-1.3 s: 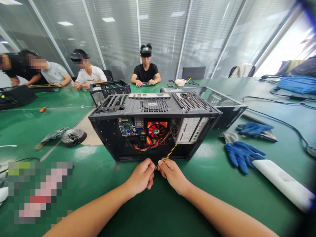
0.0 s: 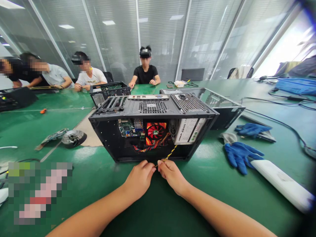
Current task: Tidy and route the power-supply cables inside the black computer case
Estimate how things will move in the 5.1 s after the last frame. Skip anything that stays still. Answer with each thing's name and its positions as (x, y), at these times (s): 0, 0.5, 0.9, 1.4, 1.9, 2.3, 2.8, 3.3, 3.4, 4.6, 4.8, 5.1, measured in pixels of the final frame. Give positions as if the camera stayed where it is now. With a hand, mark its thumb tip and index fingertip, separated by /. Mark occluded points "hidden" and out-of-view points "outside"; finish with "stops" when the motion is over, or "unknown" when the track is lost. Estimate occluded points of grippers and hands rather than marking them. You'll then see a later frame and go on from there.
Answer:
left hand: (153, 168)/(154, 171) (154, 173)/(153, 174) (154, 175)/(152, 173) (154, 169)/(156, 171) (153, 168)/(153, 172) (154, 167)/(155, 174) (157, 174)/(152, 175) (154, 172)/(156, 166) (154, 170)/(157, 168) stops

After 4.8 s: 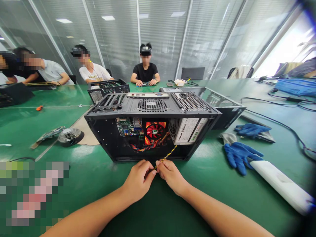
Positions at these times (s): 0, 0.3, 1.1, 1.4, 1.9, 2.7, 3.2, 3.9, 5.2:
left hand: (155, 171)/(153, 174) (154, 169)/(152, 171) (153, 169)/(152, 175) (154, 169)/(152, 173) (154, 168)/(153, 174) (154, 167)/(153, 174) (153, 168)/(153, 176) (152, 171)/(151, 174) (152, 165)/(153, 174)

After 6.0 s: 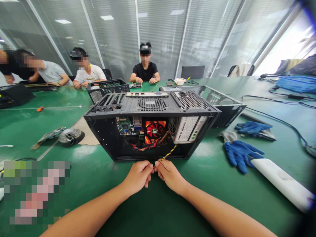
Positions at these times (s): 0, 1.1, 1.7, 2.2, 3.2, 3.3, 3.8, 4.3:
left hand: (153, 165)/(153, 174) (154, 166)/(152, 172) (153, 165)/(153, 174) (153, 166)/(153, 175) (154, 164)/(154, 172) (154, 165)/(153, 171) (153, 165)/(153, 173) (152, 168)/(152, 166)

